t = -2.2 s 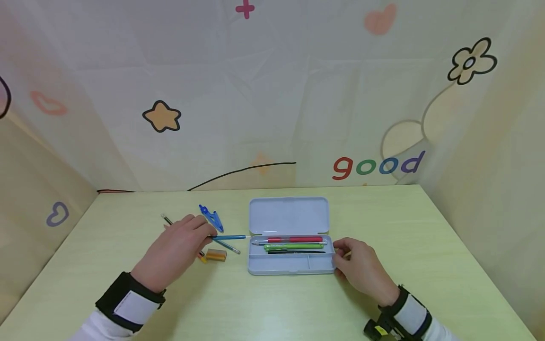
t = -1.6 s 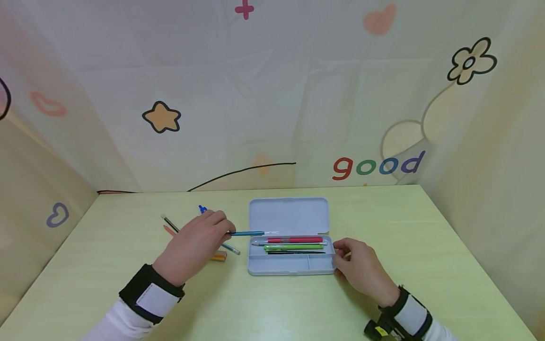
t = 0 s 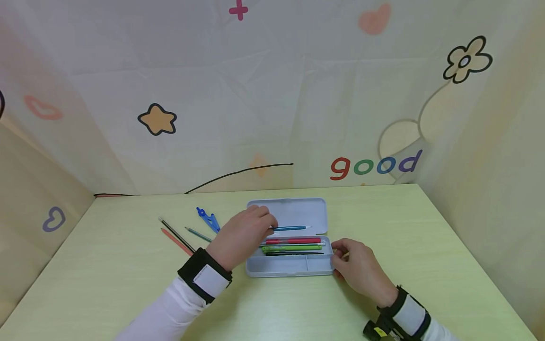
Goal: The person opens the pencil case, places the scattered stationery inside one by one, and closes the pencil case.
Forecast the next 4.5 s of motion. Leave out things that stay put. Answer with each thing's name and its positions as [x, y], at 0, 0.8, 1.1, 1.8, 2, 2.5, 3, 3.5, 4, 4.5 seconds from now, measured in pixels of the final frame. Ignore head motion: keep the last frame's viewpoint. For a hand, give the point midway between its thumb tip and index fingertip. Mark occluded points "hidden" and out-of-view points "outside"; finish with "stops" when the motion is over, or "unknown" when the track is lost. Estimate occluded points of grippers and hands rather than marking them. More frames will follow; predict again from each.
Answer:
blue pen with white tip: [284, 228] [292, 232] [293, 234] [296, 238] [297, 239] [297, 241] [297, 242] [297, 243] [295, 243] [292, 243]
left hand: [277, 228] [288, 232] [290, 234] [290, 235] [291, 236] [292, 238] [293, 238] [293, 238] [292, 238] [287, 237]

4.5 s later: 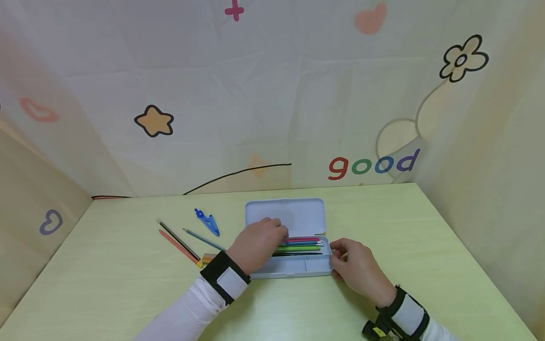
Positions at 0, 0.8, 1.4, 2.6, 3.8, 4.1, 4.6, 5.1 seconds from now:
orange-brown eraser: [209, 259] [209, 259] [209, 259] [213, 260] [215, 259] [218, 258] [227, 256] [247, 254]
left hand: [285, 237] [269, 233] [245, 230] [223, 255] [225, 253] [228, 252] [237, 251] [253, 247]

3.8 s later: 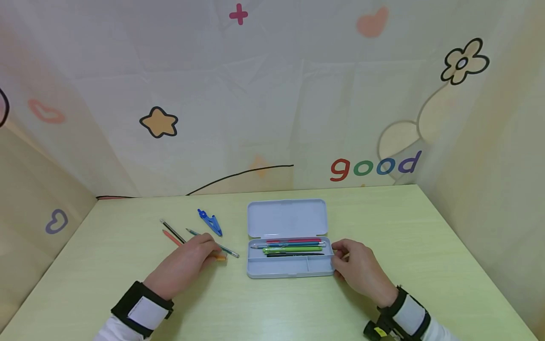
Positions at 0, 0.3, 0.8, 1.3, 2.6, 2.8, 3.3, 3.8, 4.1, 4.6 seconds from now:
orange-brown eraser: [219, 258] [222, 257] [231, 254] [250, 252] [296, 252] [301, 253] [310, 256] [318, 259] [321, 260] [324, 262]
left hand: [227, 253] [230, 252] [240, 251] [255, 247] [298, 249] [302, 250] [311, 251] [318, 252] [320, 253] [325, 256]

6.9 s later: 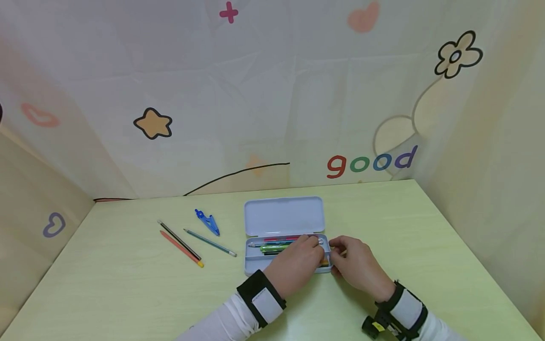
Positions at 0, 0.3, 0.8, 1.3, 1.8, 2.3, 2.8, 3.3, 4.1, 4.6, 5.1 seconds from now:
orange pencil with yellow cap: [181, 248] [181, 248] [181, 248] [181, 248] [181, 248] [181, 248] [181, 248] [181, 248] [173, 248] stops
left hand: [318, 252] [318, 253] [314, 253] [301, 251] [275, 245] [244, 238] [205, 233] [184, 234] [182, 240] stops

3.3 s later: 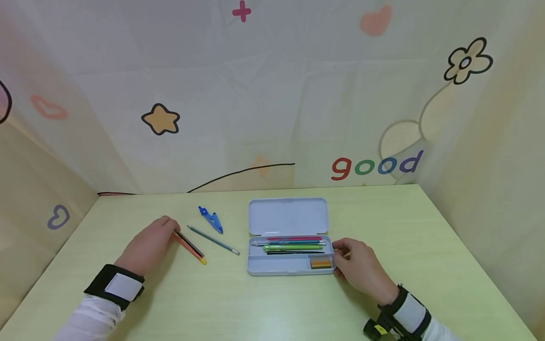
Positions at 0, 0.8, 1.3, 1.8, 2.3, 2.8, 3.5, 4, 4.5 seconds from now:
orange pencil with yellow cap: [186, 246] [183, 245] [181, 246] [183, 245] [187, 242] [194, 238] [205, 234] [219, 229] [231, 225]
left hand: [187, 231] [185, 237] [185, 240] [186, 240] [189, 242] [194, 241] [203, 241] [214, 237] [226, 235]

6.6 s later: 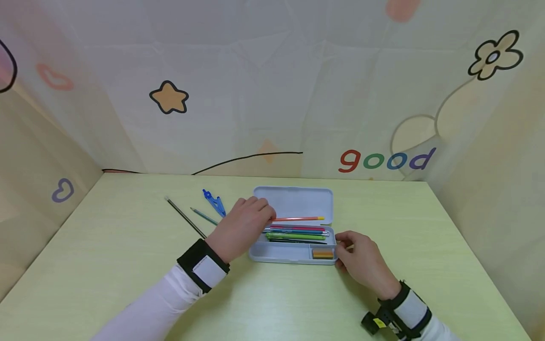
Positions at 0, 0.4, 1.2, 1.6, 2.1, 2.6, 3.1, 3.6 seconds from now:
left hand: [273, 221] [278, 220] [283, 221] stops

